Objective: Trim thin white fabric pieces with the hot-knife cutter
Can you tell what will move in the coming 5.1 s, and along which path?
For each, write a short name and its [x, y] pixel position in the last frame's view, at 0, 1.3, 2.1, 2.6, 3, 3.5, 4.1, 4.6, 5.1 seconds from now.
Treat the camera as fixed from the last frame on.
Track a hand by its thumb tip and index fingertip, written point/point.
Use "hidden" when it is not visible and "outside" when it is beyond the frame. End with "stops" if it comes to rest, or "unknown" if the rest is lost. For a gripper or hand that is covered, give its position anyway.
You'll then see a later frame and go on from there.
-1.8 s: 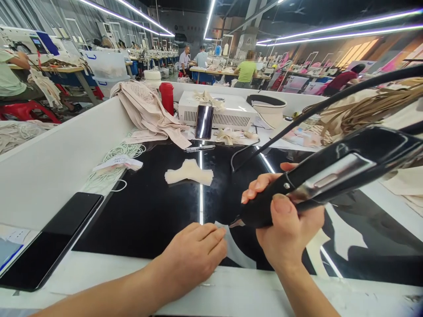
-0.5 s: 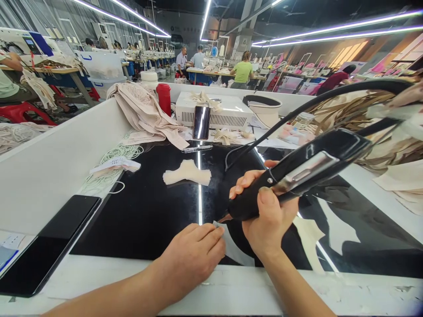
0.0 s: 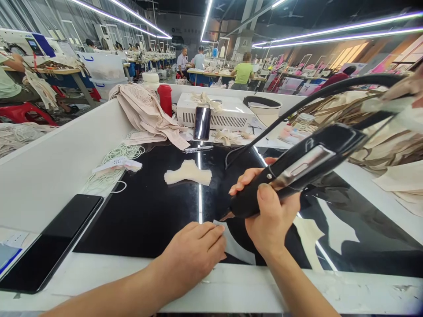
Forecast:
black hot-knife cutter: [299, 170] [375, 215] [357, 204] [263, 186] [249, 186] [253, 191] [303, 180] [296, 176] [285, 175]
thin translucent white fabric piece: [233, 245] [224, 234] [215, 231] [208, 236] [204, 236] [201, 238] [215, 235] stops
left hand: [227, 251]/[225, 241] [221, 244]/[218, 231] [186, 242]/[191, 228] [188, 242]/[190, 236] [192, 245]/[192, 232] [177, 233]/[191, 229] [188, 243]/[199, 251] [205, 249]/[217, 224] [208, 260]/[219, 222]
right hand: [257, 182]/[266, 168] [321, 223]/[319, 194] [298, 211]/[308, 184] [219, 205]/[233, 176] [210, 204]/[224, 177] [213, 209]/[227, 182] [255, 194]/[274, 162] [247, 188]/[263, 169] [242, 185]/[258, 167]

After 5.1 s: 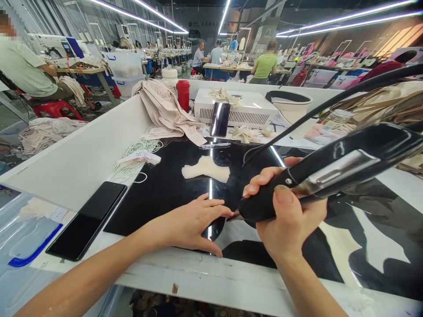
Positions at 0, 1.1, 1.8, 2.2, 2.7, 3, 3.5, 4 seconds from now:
black hot-knife cutter: [327, 174] [335, 201] [391, 190] [359, 188] [355, 184] [345, 186] [358, 200] [381, 220]
thin translucent white fabric piece: [235, 231] [226, 236] [226, 223] [228, 230] stops
left hand: [224, 256]/[236, 220] [224, 261]/[242, 217] [202, 201]/[208, 209] [236, 254]/[239, 219] [234, 261]/[239, 222] stops
right hand: [272, 182]/[290, 164] [270, 216]/[280, 186] [320, 194]/[331, 170] [296, 191]/[311, 170] [293, 189]/[309, 168] [283, 189]/[302, 171] [294, 207]/[306, 181] [303, 224]/[314, 195]

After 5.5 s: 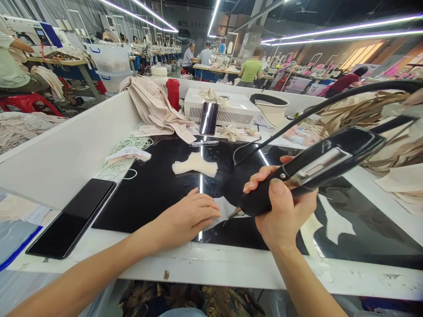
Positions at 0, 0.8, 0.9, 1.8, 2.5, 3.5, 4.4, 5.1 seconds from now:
black hot-knife cutter: [309, 172] [301, 176] [305, 180] [337, 178] [342, 179] [337, 166] stops
thin translucent white fabric piece: [223, 210] [221, 209] [220, 208] [232, 213] [232, 215] [218, 218] [197, 165] [198, 165]
left hand: [212, 221]/[221, 220] [211, 232]/[222, 225] [212, 235]/[224, 225] [222, 239]/[233, 223] [221, 238]/[230, 226] [209, 212]/[211, 214] [193, 158]/[193, 153] [190, 157]/[190, 155]
right hand: [267, 176]/[282, 163] [257, 184]/[271, 166] [260, 188]/[273, 168] [292, 178]/[307, 166] [295, 177]/[312, 166] [294, 205]/[310, 197] [202, 160]/[204, 159] [194, 187]/[192, 192]

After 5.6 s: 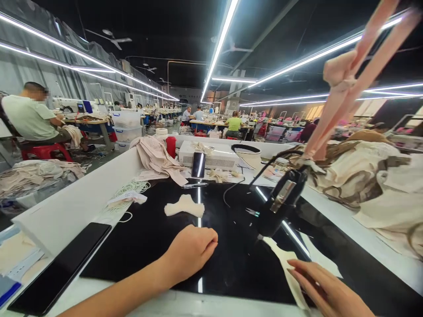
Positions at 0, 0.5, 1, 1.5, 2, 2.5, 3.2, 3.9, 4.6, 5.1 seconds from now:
thin translucent white fabric piece: [287, 264] [287, 264] [287, 264] [287, 264] [287, 264] [290, 254] [296, 273] [238, 288] [208, 268] [208, 270]
left hand: [212, 241]/[211, 248] [266, 289]/[268, 293] [267, 285]/[269, 287] [272, 286]/[278, 277] [272, 287]/[277, 277] [276, 290]/[278, 278] [272, 273]/[280, 288] [241, 263]/[237, 265] [211, 248]/[203, 251] [210, 247]/[201, 250]
right hand: [294, 275]/[289, 266] [289, 270]/[283, 277] [292, 278]/[285, 284] [296, 278]/[286, 282] [295, 279]/[286, 285] [305, 248]/[302, 256] [349, 270]/[324, 273] [258, 281]/[248, 274] [232, 276]/[230, 286] [231, 277]/[229, 286]

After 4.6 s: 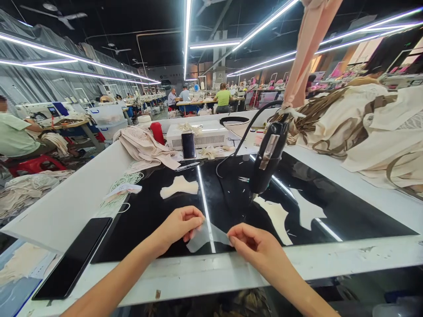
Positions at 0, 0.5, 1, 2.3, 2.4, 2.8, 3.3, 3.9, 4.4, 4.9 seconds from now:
thin translucent white fabric piece: [207, 236] [208, 237] [203, 234] [206, 228] [209, 226] stops
left hand: [207, 219]/[202, 223] [206, 218]/[200, 223] [203, 218]/[198, 221] [207, 220]/[206, 228] [205, 223]/[207, 229] [201, 223]/[205, 224] stops
right hand: [229, 237]/[229, 246] [229, 238]/[229, 246] [226, 239]/[227, 248] [220, 227]/[217, 232] [222, 227]/[218, 232] [265, 222]/[260, 224] [308, 217]/[307, 224] [313, 219]/[304, 224] [309, 220]/[305, 228] [312, 222]/[304, 225]

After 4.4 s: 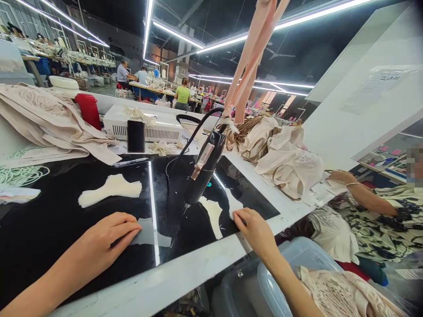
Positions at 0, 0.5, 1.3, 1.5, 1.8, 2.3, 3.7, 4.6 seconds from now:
thin sheer white fabric piece: [234, 203] [234, 203] [234, 203] [234, 203] [234, 206] [245, 192] [155, 248] [163, 227]
left hand: [136, 233]/[141, 229] [135, 233]/[140, 229] [135, 233]/[140, 229] [135, 233]/[140, 229] [135, 233]/[140, 228] [136, 233]/[140, 229] [153, 258]/[148, 265] [141, 224]/[132, 237]
right hand: [234, 213]/[230, 219] [235, 214]/[230, 217] [235, 222]/[230, 223] [236, 222]/[230, 223] [238, 219]/[234, 221] [263, 189]/[259, 190] [160, 245]/[154, 252] [182, 216]/[181, 235]

